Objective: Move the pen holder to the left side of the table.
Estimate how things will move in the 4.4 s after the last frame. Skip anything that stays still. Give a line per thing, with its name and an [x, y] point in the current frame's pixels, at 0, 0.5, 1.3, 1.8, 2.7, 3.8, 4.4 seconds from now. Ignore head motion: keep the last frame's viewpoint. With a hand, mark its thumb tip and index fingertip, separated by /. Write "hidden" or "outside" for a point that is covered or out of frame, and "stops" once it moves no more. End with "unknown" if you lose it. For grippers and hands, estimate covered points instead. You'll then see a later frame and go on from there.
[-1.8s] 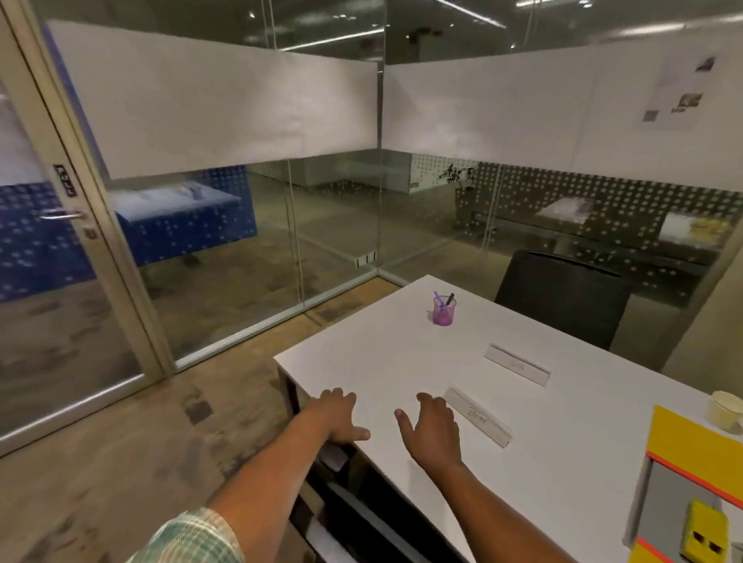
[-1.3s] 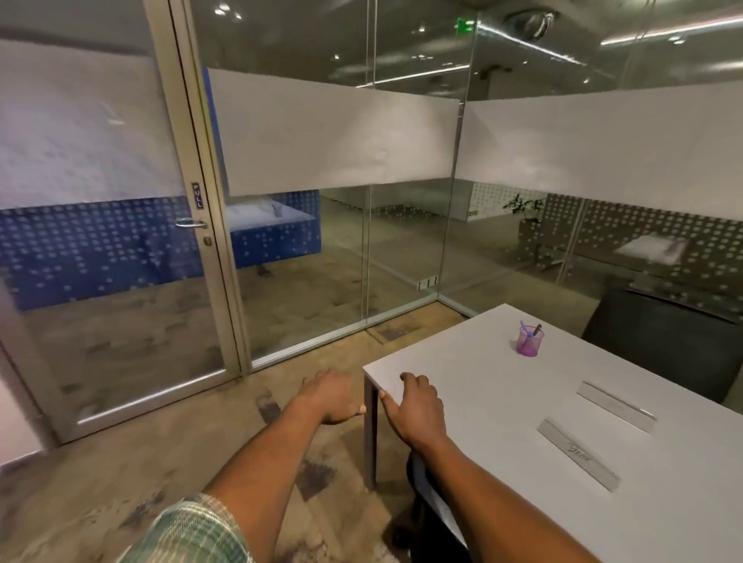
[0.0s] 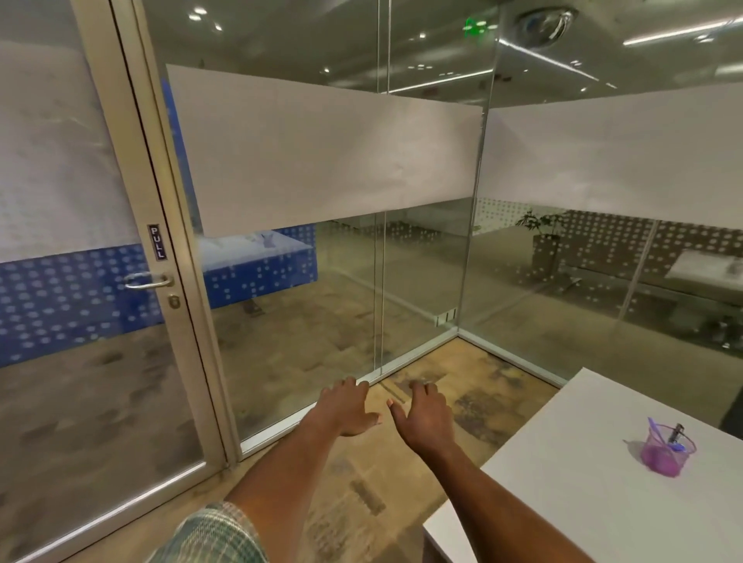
left hand: [382, 414]/[364, 388] [376, 333]/[371, 317] [448, 291]/[446, 281] [491, 275]/[488, 268] [542, 264]/[547, 258] [675, 290]/[686, 288] outside
right hand: [390, 396]/[409, 382] [379, 323]/[398, 319] [449, 285]/[463, 284] [494, 270]/[507, 272] [546, 259]/[561, 263] [681, 285]/[700, 294] outside

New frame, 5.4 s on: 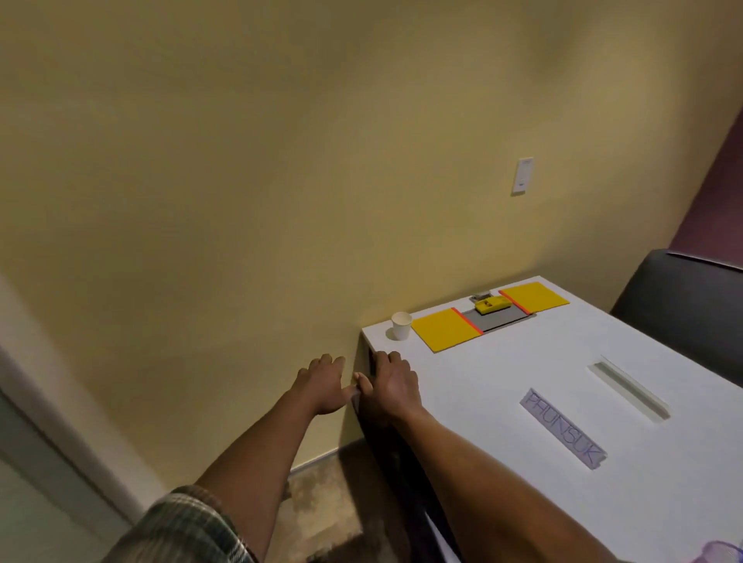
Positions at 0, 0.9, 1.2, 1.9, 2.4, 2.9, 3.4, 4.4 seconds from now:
purple mesh pen holder with pens: [720, 554] [720, 554] [720, 554] outside [648, 429] [502, 312] [483, 310] [491, 314]
left hand: [359, 384]/[341, 361] [459, 416]/[468, 390] [482, 442]/[487, 422] [445, 414]/[450, 399] [430, 381]/[444, 364] [422, 373]/[437, 359] stops
right hand: [358, 372]/[378, 358] [482, 403]/[510, 415] [572, 473]/[612, 494] [680, 556]/outside [627, 433]/[641, 441] [498, 319]/[505, 319] [480, 312]/[489, 310] [423, 303]/[432, 304]

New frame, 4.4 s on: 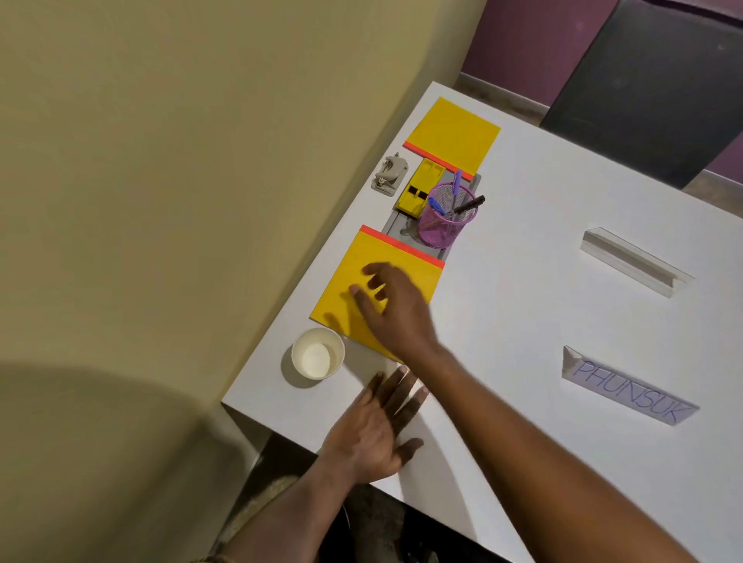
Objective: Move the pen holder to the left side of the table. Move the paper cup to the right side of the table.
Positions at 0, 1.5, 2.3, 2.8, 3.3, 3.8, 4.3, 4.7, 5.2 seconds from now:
white paper cup: [317, 353] outside outside outside outside outside outside outside outside
white paper cup: [318, 356] outside outside outside outside outside outside stops
left hand: [418, 432]/[422, 381] outside unknown
right hand: [349, 295]/[361, 278] outside outside outside outside outside outside outside outside

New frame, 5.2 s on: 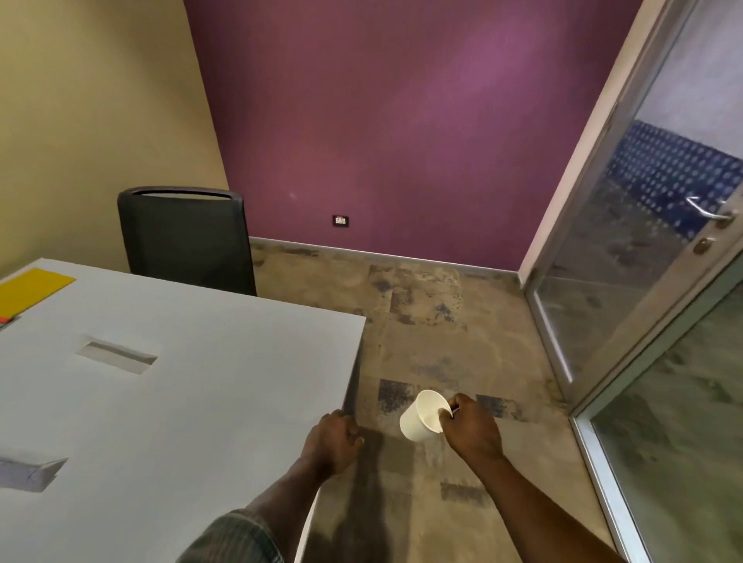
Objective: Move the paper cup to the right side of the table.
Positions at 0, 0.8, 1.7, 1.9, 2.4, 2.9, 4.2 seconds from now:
white paper cup: [425, 416] [371, 296] [330, 244] [311, 241] [255, 244] [192, 267] [120, 290]
left hand: [363, 433]/[359, 437] [331, 354]/[312, 344] [331, 320]/[292, 317] [327, 316]/[282, 313] [303, 321]/[266, 315] [271, 322]/[225, 321] [250, 324]/[201, 323]
right hand: [442, 410]/[447, 413] [381, 286]/[384, 288] [334, 236]/[336, 236] [312, 233]/[316, 233] [253, 235]/[255, 235] [189, 258]/[191, 257] [118, 280]/[121, 282]

